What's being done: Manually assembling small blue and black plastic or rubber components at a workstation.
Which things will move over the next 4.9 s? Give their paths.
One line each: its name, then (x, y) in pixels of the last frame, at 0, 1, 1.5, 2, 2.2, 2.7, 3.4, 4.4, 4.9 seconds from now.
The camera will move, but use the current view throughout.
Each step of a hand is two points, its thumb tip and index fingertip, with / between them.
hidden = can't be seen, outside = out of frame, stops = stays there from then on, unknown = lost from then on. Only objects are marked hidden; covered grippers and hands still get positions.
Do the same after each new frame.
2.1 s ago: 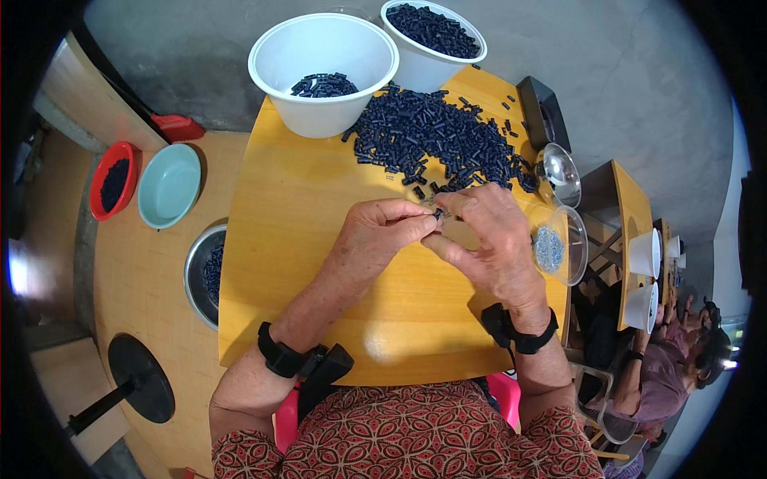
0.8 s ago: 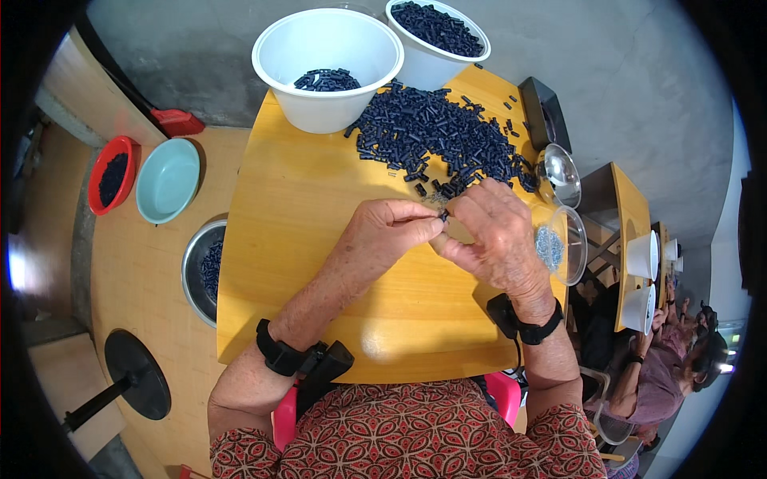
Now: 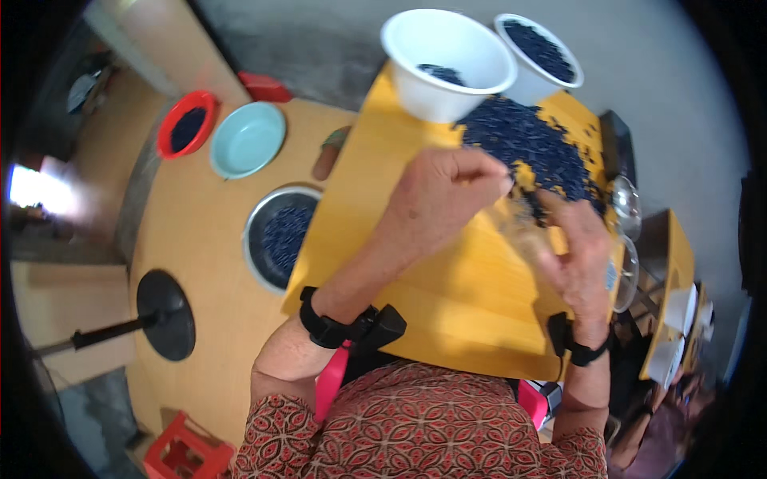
small dark blue plastic tube piece: hidden hidden (510, 188) (527, 210) (531, 214) (531, 221) hidden (530, 222) (510, 178)
left hand: (499, 186)/(500, 179) (527, 176)/(530, 172) (499, 167)/(502, 167) (521, 209)/(518, 212) (523, 212)/(521, 214) (524, 217)/(524, 216) (526, 225)/(525, 221) (527, 218)/(527, 216) (506, 181)/(505, 178)
right hand: (531, 236)/(547, 197) (542, 232)/(546, 226) (515, 196)/(525, 194) (530, 220)/(536, 216) (533, 224)/(539, 218) (533, 231)/(540, 225) (531, 233)/(541, 220) (529, 233)/(537, 214) (538, 236)/(538, 229)

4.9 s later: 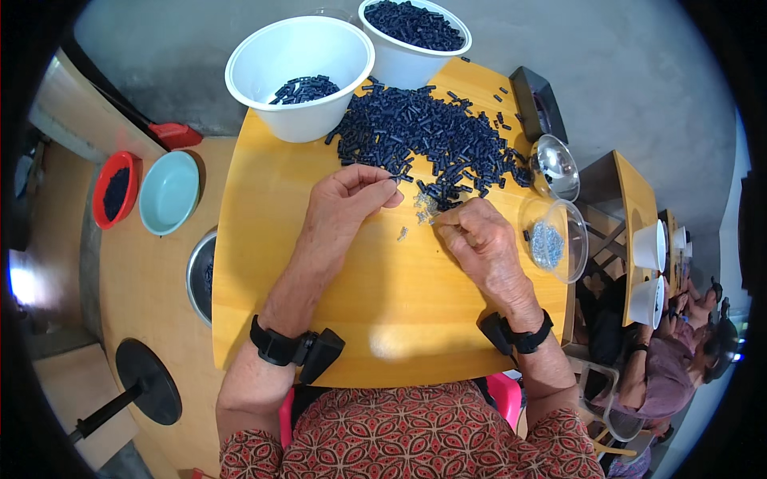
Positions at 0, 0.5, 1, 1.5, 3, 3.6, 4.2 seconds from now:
small dark blue plastic tube piece: (395, 178) (399, 189) (402, 190) (435, 215) hidden (430, 219) (402, 185)
left hand: (390, 184)/(391, 180) (399, 190)/(399, 185) (400, 196)/(400, 187) (431, 222)/(432, 212) (419, 222)/(423, 214) (421, 224)/(425, 219) (402, 194)/(403, 192)
right hand: (450, 230)/(447, 222) (442, 221)/(444, 214) (443, 216)/(446, 213) (456, 219)/(455, 205) (435, 236)/(438, 215) (431, 235)/(441, 221) (447, 183)/(447, 174)

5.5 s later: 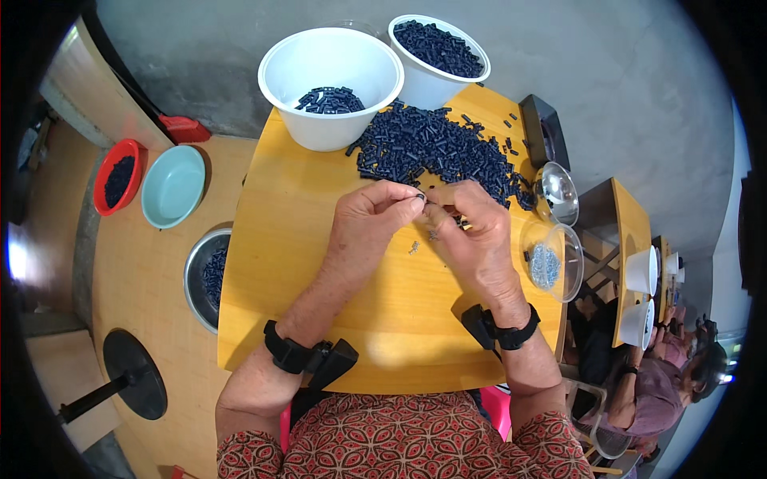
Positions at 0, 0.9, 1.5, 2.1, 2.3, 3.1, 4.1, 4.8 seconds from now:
small dark blue plastic tube piece: (421, 196) (443, 217) (445, 219) (446, 228) stops
left hand: (417, 205)/(420, 199) (438, 226)/(443, 219) (439, 228)/(442, 221) (437, 233)/(440, 230) (437, 224)/(443, 225) (436, 228)/(443, 229) stops
right hand: (435, 210)/(435, 201) (463, 219)/(466, 202) (454, 222)/(459, 211) (447, 244)/(455, 225) (446, 243)/(459, 220) (451, 241)/(457, 216) (451, 242)/(460, 220) (445, 243)/(465, 233)

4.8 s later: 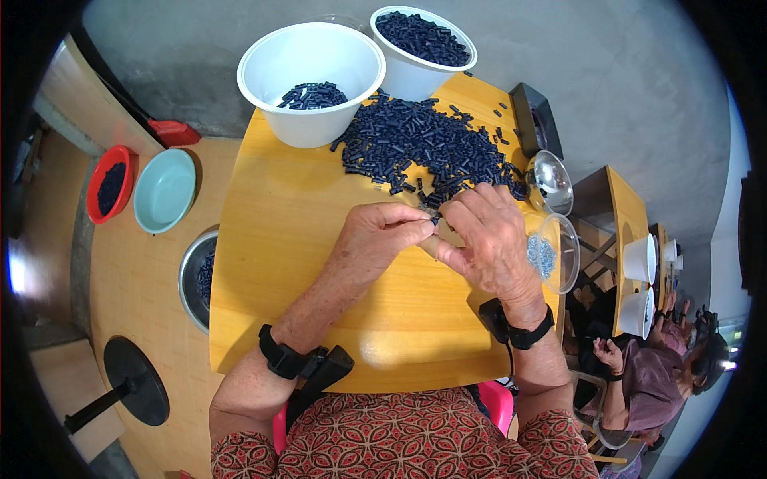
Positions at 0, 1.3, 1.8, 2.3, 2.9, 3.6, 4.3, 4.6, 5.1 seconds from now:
small dark blue plastic tube piece: hidden hidden (534, 248) (534, 248) hidden hidden (441, 228) (437, 224) (436, 221)
left hand: (427, 226)/(429, 227) (202, 262)/(191, 245) (365, 251)/(374, 232) (441, 203)/(447, 197) (415, 205)/(423, 203) (419, 206)/(425, 201) (434, 229)/(438, 218) (428, 226)/(432, 211) (431, 225)/(432, 204)
right hand: (434, 236)/(454, 225) (485, 257)/(487, 238) (469, 274)/(471, 264) (478, 290)/(478, 280) (506, 258)/(506, 230) (489, 247)/(488, 235) (448, 243)/(452, 226) (438, 238)/(445, 214) (444, 228)/(446, 217)

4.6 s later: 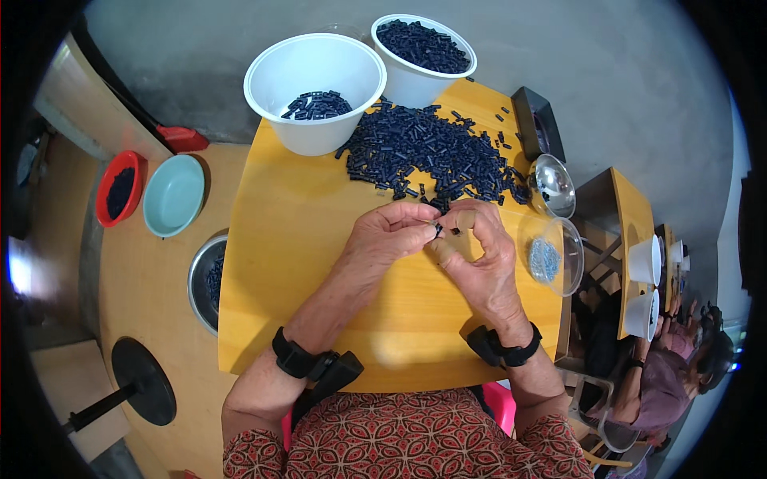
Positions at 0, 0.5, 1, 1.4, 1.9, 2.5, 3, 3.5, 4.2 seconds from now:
small dark blue plastic tube piece: (439, 229) (438, 226) (433, 220) (423, 213) (438, 226) (437, 229) (435, 228) hidden hidden
left hand: (430, 231)/(433, 216) (432, 230)/(434, 209) (426, 226)/(428, 221) (419, 219)/(419, 216) (429, 236)/(431, 226) (428, 236)/(430, 227) (428, 231)/(431, 224) (427, 232)/(430, 224) (414, 230)/(416, 225)
right hand: (440, 243)/(445, 219) (445, 233)/(446, 222) (441, 230)/(443, 219) (444, 242)/(443, 234) (451, 238)/(451, 233) (451, 239)/(449, 232) (443, 241)/(447, 223) (439, 245)/(443, 228) (427, 249)/(434, 232)

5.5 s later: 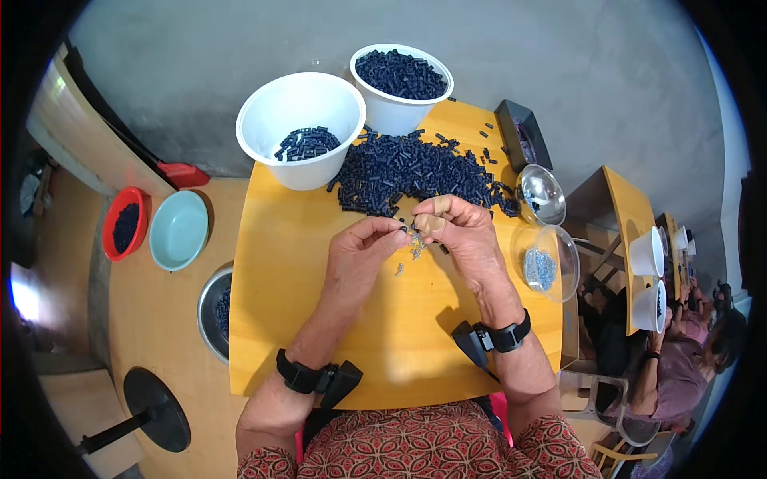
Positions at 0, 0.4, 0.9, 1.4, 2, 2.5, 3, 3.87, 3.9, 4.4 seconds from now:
small dark blue plastic tube piece: (404, 229) (411, 233) (413, 236) (414, 238) (415, 245) hidden hidden hidden hidden hidden
left hand: (401, 237)/(401, 229) (407, 241)/(407, 231) (406, 243)/(409, 236) (410, 242)/(416, 238) (408, 244)/(410, 244) (393, 240)/(393, 236) (202, 301)/(195, 287) (414, 256)/(402, 206) (415, 255)/(403, 205) (403, 207)/(399, 191)
right hand: (420, 221)/(417, 213) (422, 226)/(424, 218) (416, 244)/(419, 238) (419, 252)/(429, 235) (416, 255)/(429, 244) (418, 255)/(436, 236) (462, 257)/(462, 246) (476, 281)/(482, 280) (475, 280)/(481, 279) (458, 257)/(466, 254)

